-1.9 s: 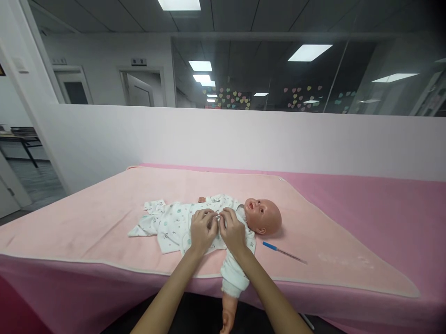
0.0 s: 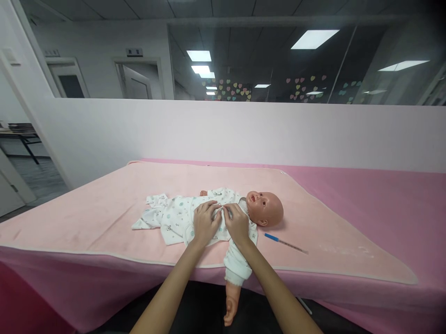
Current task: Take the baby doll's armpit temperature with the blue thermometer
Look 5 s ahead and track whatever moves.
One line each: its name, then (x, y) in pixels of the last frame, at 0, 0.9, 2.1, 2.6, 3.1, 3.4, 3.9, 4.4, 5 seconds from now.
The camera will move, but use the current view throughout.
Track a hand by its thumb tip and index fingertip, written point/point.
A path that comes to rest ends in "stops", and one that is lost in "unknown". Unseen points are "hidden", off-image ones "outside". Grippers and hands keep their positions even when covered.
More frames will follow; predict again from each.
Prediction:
left hand: (219, 211)/(222, 208) (218, 211)/(222, 209) (218, 215)/(221, 214) (218, 211)/(220, 212) (200, 218)/(202, 213) (200, 220)/(204, 214) (197, 218)/(204, 215) (195, 216)/(194, 223) (204, 221)/(208, 218)
right hand: (227, 208)/(223, 208) (226, 208)/(223, 208) (227, 208)/(225, 209) (223, 215)/(220, 214) (215, 219)/(213, 222) (206, 217)/(207, 218) (208, 221)/(206, 221) (211, 217)/(210, 219) (213, 218)/(210, 220)

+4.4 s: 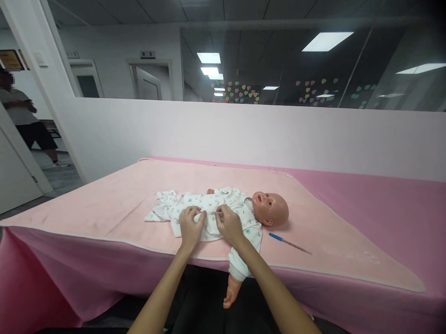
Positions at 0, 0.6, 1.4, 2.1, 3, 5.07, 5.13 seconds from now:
blue-capped thermometer: (289, 243) (289, 243) (289, 243) (289, 243) (289, 242) (274, 184) (272, 197)
left hand: (204, 212)/(203, 218) (212, 216)/(215, 214) (199, 215)/(202, 216) (209, 215)/(212, 211) (199, 216)/(206, 213) stops
right hand: (218, 213)/(217, 214) (220, 214)/(217, 216) (220, 211)/(218, 212) (242, 208)/(236, 204) (302, 247)/(299, 247) (282, 178)/(275, 195) (283, 178)/(272, 193)

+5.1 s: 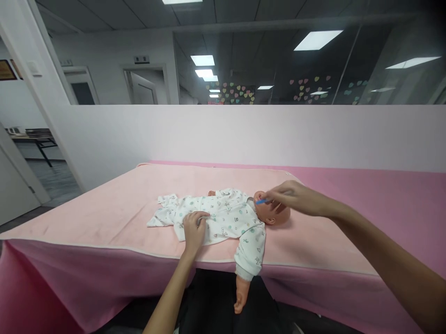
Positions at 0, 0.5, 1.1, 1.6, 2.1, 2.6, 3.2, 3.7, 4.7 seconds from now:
blue-capped thermometer: (275, 198) (265, 206) (259, 195) (260, 184) (264, 220) (287, 237) (283, 238) stops
left hand: (203, 221)/(210, 219) (203, 221)/(211, 219) (203, 221)/(211, 219) (204, 222)/(212, 220) (203, 221)/(211, 219) (228, 217)/(237, 214) (245, 209)/(248, 209) (245, 209)/(248, 207) (241, 210)/(242, 213)
right hand: (284, 178)/(274, 193) (276, 185)/(271, 206) (264, 182)/(256, 197) (256, 177)/(250, 196) (269, 200)/(264, 197) (287, 224)/(285, 237) (288, 228)/(294, 235) (301, 224)/(301, 221) (247, 209)/(247, 209)

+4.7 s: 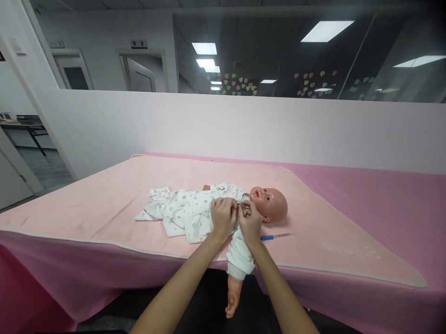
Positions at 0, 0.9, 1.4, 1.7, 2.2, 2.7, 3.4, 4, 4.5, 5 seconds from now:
left hand: (235, 205)/(236, 209) (220, 207)/(224, 204) (218, 206)/(222, 207) (218, 205)/(221, 205) (218, 206)/(221, 205) (217, 204)/(221, 206) (216, 204)/(221, 207) (219, 206)/(224, 207) (220, 207)/(224, 207) (202, 210)/(208, 210)
right hand: (241, 205)/(241, 204) (239, 206)/(234, 197) (228, 207)/(223, 203) (226, 208)/(222, 200) (225, 207)/(221, 202) (225, 207)/(220, 203) (225, 208)/(221, 207) (225, 207)/(222, 209) (226, 206)/(223, 208) (228, 205)/(225, 206)

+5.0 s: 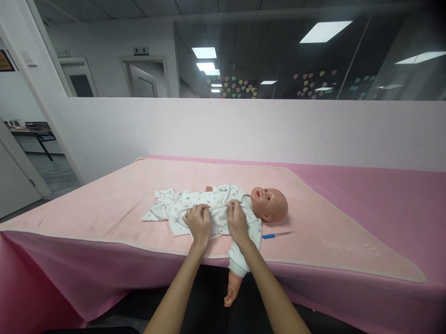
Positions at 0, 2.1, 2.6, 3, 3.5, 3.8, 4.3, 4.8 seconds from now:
right hand: (230, 205)/(227, 206) (249, 184)/(248, 191) (233, 189)/(236, 189) (229, 203)/(227, 205) (215, 209)/(207, 209) (216, 214)/(207, 208) (215, 210)/(208, 211) (215, 210)/(206, 209)

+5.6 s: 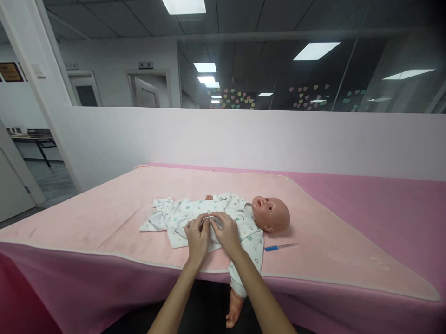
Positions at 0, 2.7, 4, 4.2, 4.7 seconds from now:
blue-capped thermometer: (280, 247) (280, 247) (243, 201) hidden hidden
white patterned baby shirt: (217, 222) (227, 212) (222, 223) stops
left hand: (208, 219)/(212, 217) (250, 185)/(244, 153) (218, 183)/(223, 182) (223, 186)/(228, 186) (203, 195)/(208, 199)
right hand: (214, 220)/(209, 216) (233, 220)/(226, 211) (252, 201)/(249, 199) (238, 195)/(237, 192) (248, 200)/(246, 206)

